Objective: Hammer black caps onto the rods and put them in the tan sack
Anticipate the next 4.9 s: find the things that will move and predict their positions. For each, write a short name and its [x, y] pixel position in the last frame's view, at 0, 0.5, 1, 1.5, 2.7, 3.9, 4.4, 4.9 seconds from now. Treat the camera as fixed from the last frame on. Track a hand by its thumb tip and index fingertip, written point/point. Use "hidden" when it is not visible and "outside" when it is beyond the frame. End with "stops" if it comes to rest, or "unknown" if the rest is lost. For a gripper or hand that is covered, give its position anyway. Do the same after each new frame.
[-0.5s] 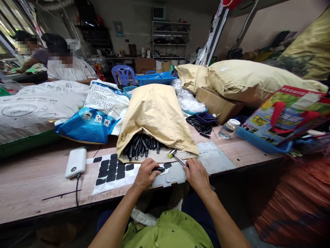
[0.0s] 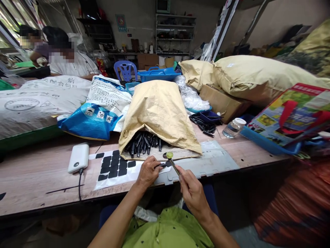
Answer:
small hammer with yellow-tipped head: [177, 171] [184, 168] [189, 162] [189, 162] [194, 168] [190, 165] [188, 162] [176, 169]
black plastic rod: hidden hidden hidden hidden hidden [136, 148] [162, 164] [162, 164]
left hand: [160, 166]/[163, 165] [160, 167]/[161, 166] [160, 169]/[161, 167] [160, 169]/[161, 166] [162, 164]/[163, 173] [139, 151]/[137, 149] [163, 166]/[162, 162] [162, 167]/[162, 163]
right hand: [181, 178]/[175, 166] [188, 173]/[183, 163] [194, 167]/[190, 160] [193, 168]/[190, 161] [169, 199]/[166, 196] [186, 161]/[186, 158] [186, 161]/[184, 154] [175, 168]/[171, 160]

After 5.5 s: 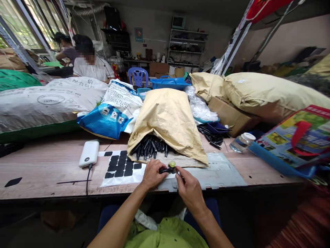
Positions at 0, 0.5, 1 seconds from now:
small hammer with yellow-tipped head: [181, 176] [192, 174] [197, 177]
right hand: [179, 174]/[175, 166] [186, 170]/[182, 162] [167, 171]/[169, 173]

